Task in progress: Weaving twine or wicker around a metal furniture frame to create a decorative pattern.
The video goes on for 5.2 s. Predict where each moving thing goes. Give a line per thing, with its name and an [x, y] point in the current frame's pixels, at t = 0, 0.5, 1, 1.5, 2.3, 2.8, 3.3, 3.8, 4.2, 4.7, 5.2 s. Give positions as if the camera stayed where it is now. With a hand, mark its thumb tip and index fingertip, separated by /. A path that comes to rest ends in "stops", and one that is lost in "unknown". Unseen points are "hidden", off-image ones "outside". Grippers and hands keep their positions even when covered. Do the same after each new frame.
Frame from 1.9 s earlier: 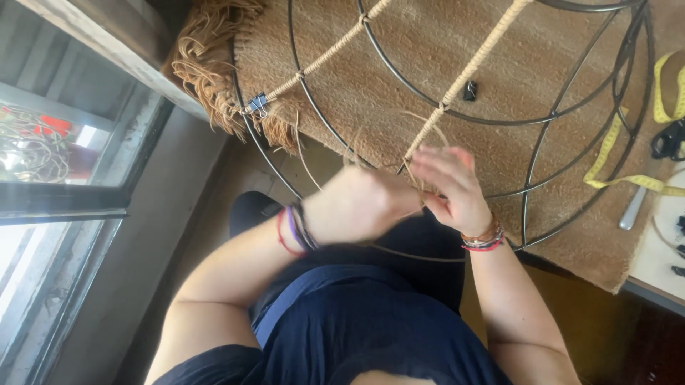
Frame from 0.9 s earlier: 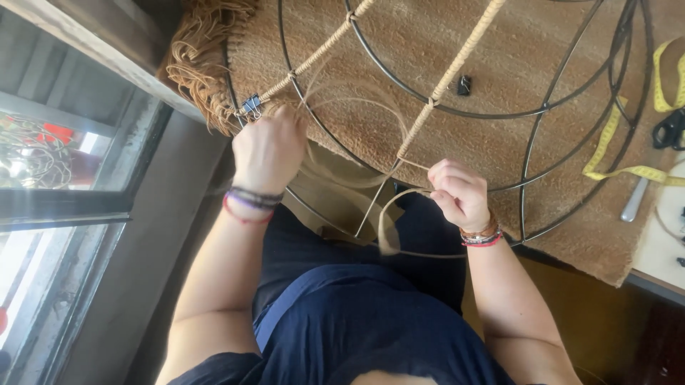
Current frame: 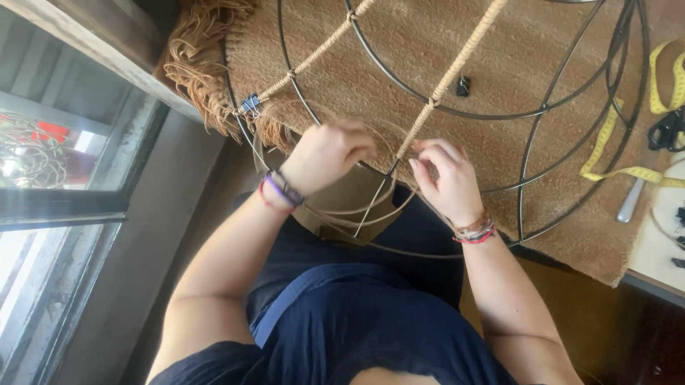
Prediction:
tan wicker strand: [359, 192] [373, 205] [375, 175] [392, 181] [379, 187] [375, 162] [375, 175] [380, 187] [382, 221] [356, 175] [362, 205]
left hand: [369, 153]/[372, 152] [338, 179]/[339, 188] [383, 142]/[381, 136] [387, 174]/[383, 151] [387, 152]/[410, 143] [390, 180]/[378, 187] [361, 155]/[334, 165] [358, 215]/[347, 206] [379, 171]/[384, 162] [382, 152]/[398, 150] [366, 129]/[351, 134]
right hand: [410, 160]/[421, 168] [420, 188]/[423, 193] [421, 185]/[428, 193] [421, 187]/[428, 193] [411, 161]/[424, 174] [406, 181]/[403, 165] [415, 194]/[418, 198] [419, 184]/[433, 198] [432, 169]/[443, 192] [405, 166]/[424, 180] [412, 163]/[425, 185]

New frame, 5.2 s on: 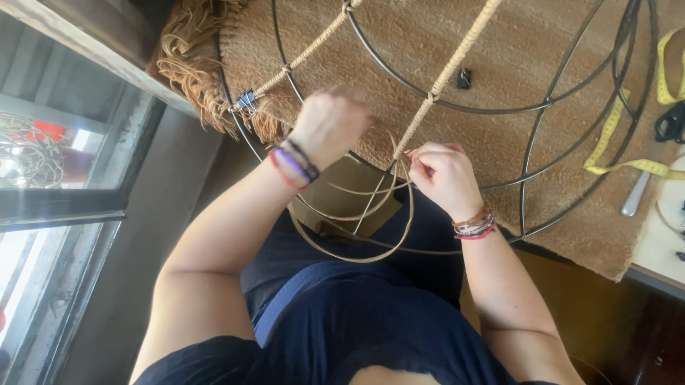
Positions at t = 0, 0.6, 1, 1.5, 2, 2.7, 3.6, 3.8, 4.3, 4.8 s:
tan wicker strand: [362, 201] [362, 192] [381, 193] [379, 199] [381, 191] [399, 177] [376, 173] [373, 195] [361, 171] [359, 204]
left hand: [365, 124]/[350, 129] [388, 149]/[389, 132] [311, 132]/[300, 132] [350, 120]/[342, 115] [338, 100]/[351, 70] [384, 128]/[387, 126] [417, 210]/[411, 207] [363, 206]/[350, 221] [384, 130]/[403, 116] [351, 128]/[348, 132]
right hand: [412, 158]/[425, 180] [430, 155]/[440, 173] [424, 153]/[425, 154] [434, 150]/[434, 153] [429, 156]/[439, 168] [431, 159]/[442, 171] [408, 202]/[400, 183] [411, 189]/[415, 191] [423, 185]/[431, 193] [445, 184]/[447, 199]

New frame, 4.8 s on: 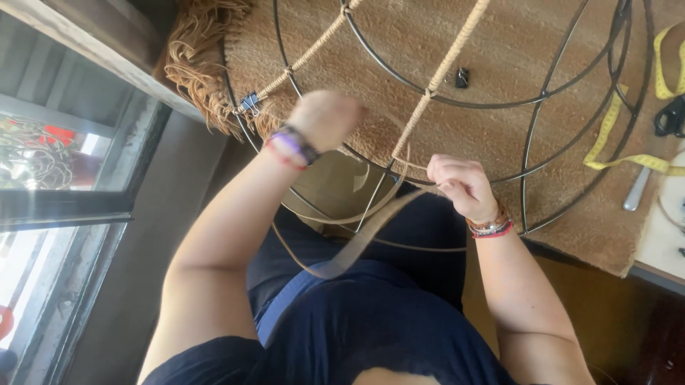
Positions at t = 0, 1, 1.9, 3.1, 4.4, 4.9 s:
tan wicker strand: [359, 203] [389, 222] [365, 196] [370, 206] [368, 214] [388, 204]
left hand: [350, 128]/[347, 133] [388, 153]/[407, 135] [306, 191]/[300, 206] [307, 200]/[292, 188] [259, 150]/[255, 158] [318, 112]/[318, 105]
right hand: [443, 181]/[446, 196] [412, 138]/[414, 143] [420, 180]/[422, 184] [426, 183]/[440, 196] [438, 172]/[433, 176] [433, 171]/[435, 179]

